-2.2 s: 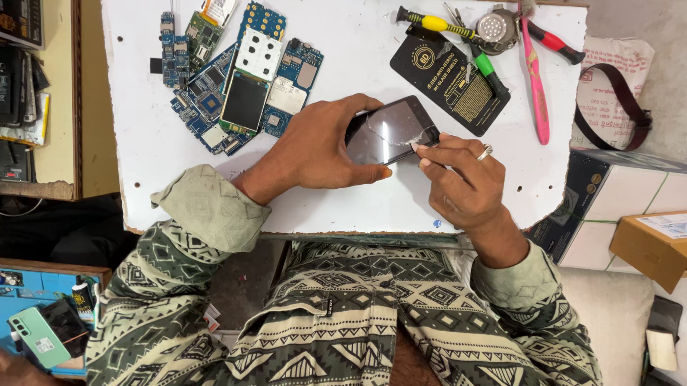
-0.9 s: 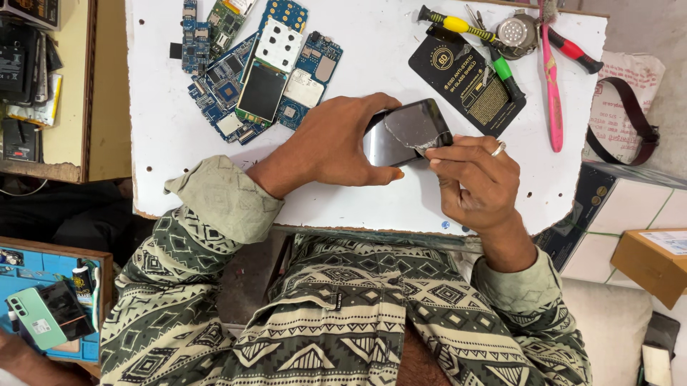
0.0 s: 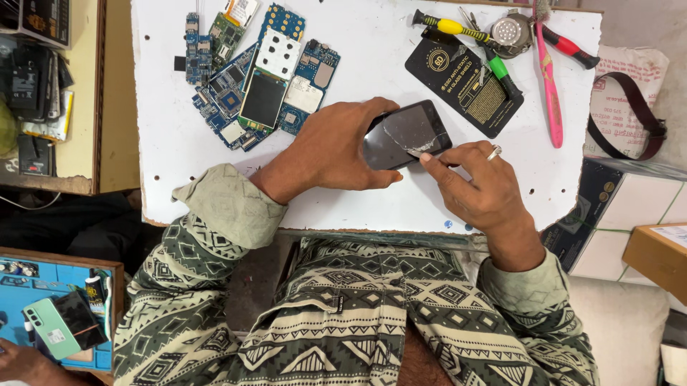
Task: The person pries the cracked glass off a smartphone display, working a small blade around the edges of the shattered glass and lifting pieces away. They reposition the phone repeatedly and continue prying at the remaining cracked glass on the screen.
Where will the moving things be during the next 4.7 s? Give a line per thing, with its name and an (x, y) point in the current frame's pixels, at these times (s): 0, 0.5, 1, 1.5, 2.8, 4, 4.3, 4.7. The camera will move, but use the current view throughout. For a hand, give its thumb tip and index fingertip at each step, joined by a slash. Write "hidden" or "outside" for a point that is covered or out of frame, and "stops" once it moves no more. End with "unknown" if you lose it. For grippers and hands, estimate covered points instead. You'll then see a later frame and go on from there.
small metal blade: (415, 154) (408, 155) (408, 158) (406, 155) (397, 156) (416, 153) (435, 140) (455, 127)
left hand: (394, 180)/(393, 112) (391, 180)/(395, 112) (389, 179)/(395, 110) (388, 180)/(394, 108) (384, 181)/(393, 105) (386, 179)/(392, 103) (387, 181)/(389, 109) (389, 174)/(394, 93)
right hand: (442, 164)/(423, 156) (440, 169)/(418, 156) (440, 167)/(418, 159) (434, 167)/(415, 155) (420, 166)/(405, 154) (439, 161)/(426, 155) (455, 157)/(445, 148) (468, 142)/(467, 133)

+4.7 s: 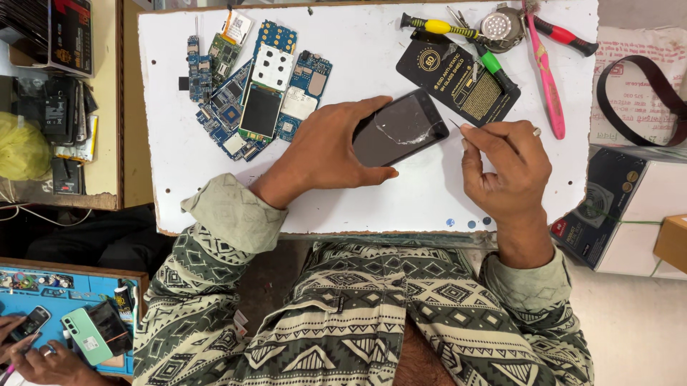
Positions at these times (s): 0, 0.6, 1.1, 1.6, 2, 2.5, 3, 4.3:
black smartphone with cracked screen: (397, 129) (393, 106) (391, 106) (385, 102) (381, 98) (384, 100) (390, 101) (369, 108)
small metal blade: (455, 124) (456, 122) (454, 124) (454, 124) (457, 122) (457, 117) (461, 121) (472, 130)
left hand: (391, 176)/(391, 96) (381, 155)/(380, 68) (380, 157)/(379, 72) (375, 155)/(375, 69) (366, 122)/(374, 66) (364, 115)/(377, 78) (370, 113)/(385, 85) (361, 86)/(358, 59)
right hand: (470, 139)/(467, 130) (472, 136)/(469, 127) (468, 136)/(468, 126) (470, 135)/(468, 126) (472, 134)/(469, 125) (474, 132)/(470, 120) (471, 129)/(471, 119) (490, 133)/(488, 128)

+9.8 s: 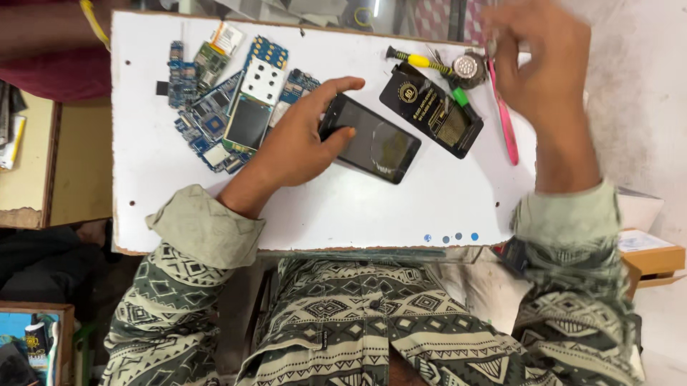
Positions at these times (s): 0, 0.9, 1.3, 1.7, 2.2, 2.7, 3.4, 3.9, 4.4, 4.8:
black smartphone with cracked screen: (368, 138) (392, 133) (391, 146) (386, 149) (390, 139) (380, 118) (377, 112) (387, 126) (368, 121) (344, 133)
small metal blade: hidden (463, 114) (449, 124) (451, 123) (452, 121) (450, 118) (460, 115) (451, 118) stops
left hand: (351, 133)/(360, 84) (369, 136)/(381, 118) (362, 159)/(375, 152) (357, 168)/(360, 150) (363, 156)/(360, 129) (351, 126)/(348, 107) (347, 122)/(352, 94) (365, 134)/(375, 114) (349, 132)/(362, 107) (329, 138)/(347, 94)

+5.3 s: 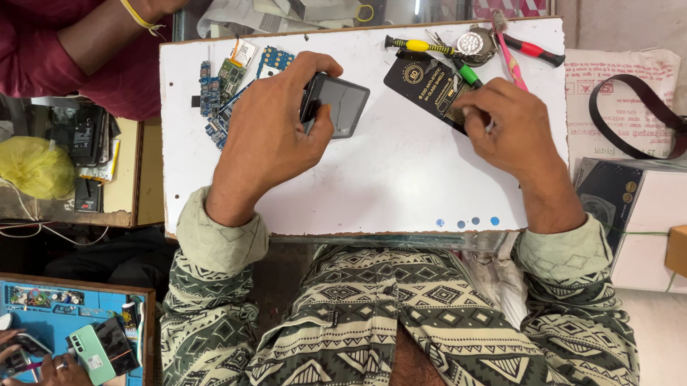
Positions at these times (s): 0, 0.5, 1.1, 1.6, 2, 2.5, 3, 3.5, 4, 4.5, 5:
black smartphone with cracked screen: (335, 106) (324, 100) (340, 110) (340, 112) (344, 116) (348, 118) (355, 123) (351, 117) (345, 119) (359, 130) (393, 149)
small metal blade: (456, 113) hidden hidden hidden hidden hidden (451, 87) (424, 99) (428, 109) (466, 110) (473, 156)
left hand: (326, 110)/(331, 69) (313, 109)/(314, 54) (330, 124)/(328, 51) (335, 126)/(331, 63) (339, 129)/(337, 65) (345, 156)/(349, 66) (350, 163)/(350, 65) (344, 161)/(337, 70) (329, 156)/(322, 89) (344, 158)/(338, 103) (368, 168)/(367, 139)
right hand: (469, 109)/(462, 101) (448, 122)/(450, 114) (507, 51)/(507, 48) (497, 75)/(511, 68) (495, 89)/(513, 87) (514, 64)/(514, 56) (434, 92)/(423, 63) (428, 103)/(435, 98) (444, 109)/(440, 96) (484, 116)/(480, 110) (486, 160)/(486, 155)

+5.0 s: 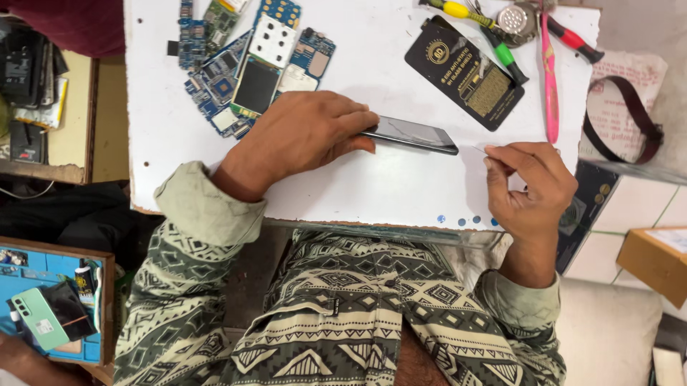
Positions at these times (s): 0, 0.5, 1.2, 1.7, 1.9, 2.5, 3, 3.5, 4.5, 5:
small metal blade: (478, 149) (450, 169) (444, 169) (445, 169) (445, 169) (472, 165) (467, 170) (440, 169) (439, 159) (437, 159)
left hand: (370, 152)/(372, 119) (351, 146)/(383, 124) (366, 163)/(388, 127) (368, 163)/(388, 127) (368, 167)/(388, 128) (368, 163)/(384, 126) (371, 167)/(386, 127) (372, 165)/(386, 126) (369, 156)/(382, 127) (366, 151)/(378, 129)
right hand: (489, 155)/(491, 150) (472, 173)/(465, 168) (470, 179)/(455, 167) (475, 172)/(460, 167) (480, 173)/(461, 167) (492, 164)/(491, 159) (474, 178)/(479, 174) (443, 178)/(449, 175) (454, 158)/(451, 158) (452, 158)/(449, 158)

